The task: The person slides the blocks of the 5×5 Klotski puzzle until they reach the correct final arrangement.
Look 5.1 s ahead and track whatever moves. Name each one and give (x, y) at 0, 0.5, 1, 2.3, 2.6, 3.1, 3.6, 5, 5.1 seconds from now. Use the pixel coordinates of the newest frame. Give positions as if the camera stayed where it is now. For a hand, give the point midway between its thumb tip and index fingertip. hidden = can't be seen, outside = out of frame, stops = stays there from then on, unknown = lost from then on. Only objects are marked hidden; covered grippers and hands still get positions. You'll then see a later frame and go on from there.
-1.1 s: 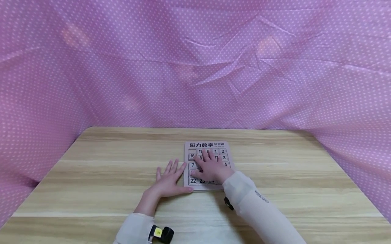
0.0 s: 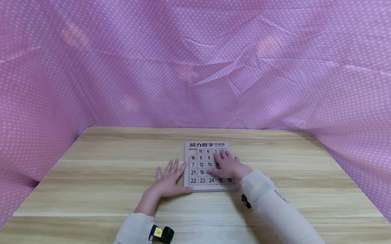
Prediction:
number 11 tile: (200, 151) (197, 151) (192, 151) stops
number 6 tile: (208, 151) (205, 151) (200, 151) stops
number 1 tile: (216, 151) (212, 151) (208, 151) stops
number 2 tile: (223, 151) (219, 151) hidden (215, 151) stops
number 10 tile: (230, 180) (230, 180) (230, 180) hidden hidden (227, 171) stops
number 22 tile: (193, 181) (193, 181) (193, 181) (193, 181) (193, 181) (193, 181) (193, 181) (202, 180) (202, 180)

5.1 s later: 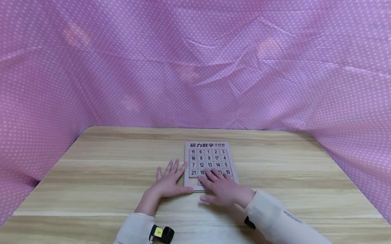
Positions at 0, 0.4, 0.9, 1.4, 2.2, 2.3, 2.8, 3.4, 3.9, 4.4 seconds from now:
number 6 tile: (201, 152) (201, 152) (201, 152) (201, 152) (201, 152) (201, 152) (201, 152) (196, 152) (192, 151) (192, 151)
number 1 tile: (208, 152) (208, 152) (208, 152) (208, 152) (208, 152) (208, 152) (208, 152) (204, 152) (200, 151) (200, 151)
number 2 tile: (216, 152) (216, 152) (216, 152) (216, 152) (216, 152) (216, 152) (216, 152) (211, 152) (207, 151) (207, 151)
number 3 tile: (223, 152) (223, 152) (223, 152) (223, 152) (223, 152) (223, 152) (223, 152) (219, 152) (215, 151) (215, 151)
right hand: (196, 186) (189, 166) unknown

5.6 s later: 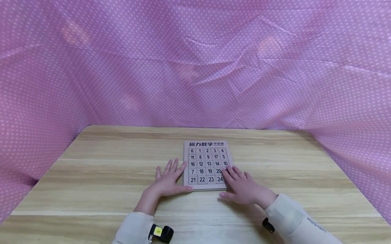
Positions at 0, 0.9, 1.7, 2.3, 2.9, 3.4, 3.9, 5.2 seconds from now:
number 21 tile: (193, 180) hidden (202, 180) hidden hidden hidden hidden (203, 180)
number 7 tile: (193, 171) (193, 171) (193, 171) (193, 171) hidden hidden hidden (194, 180)

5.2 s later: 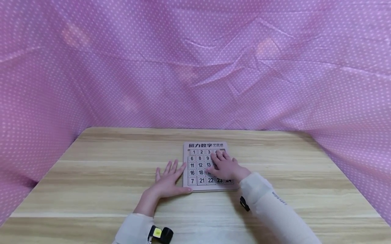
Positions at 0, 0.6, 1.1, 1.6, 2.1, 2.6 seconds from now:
number 24 tile: (229, 180) hidden hidden (227, 177) (226, 172) (226, 172)

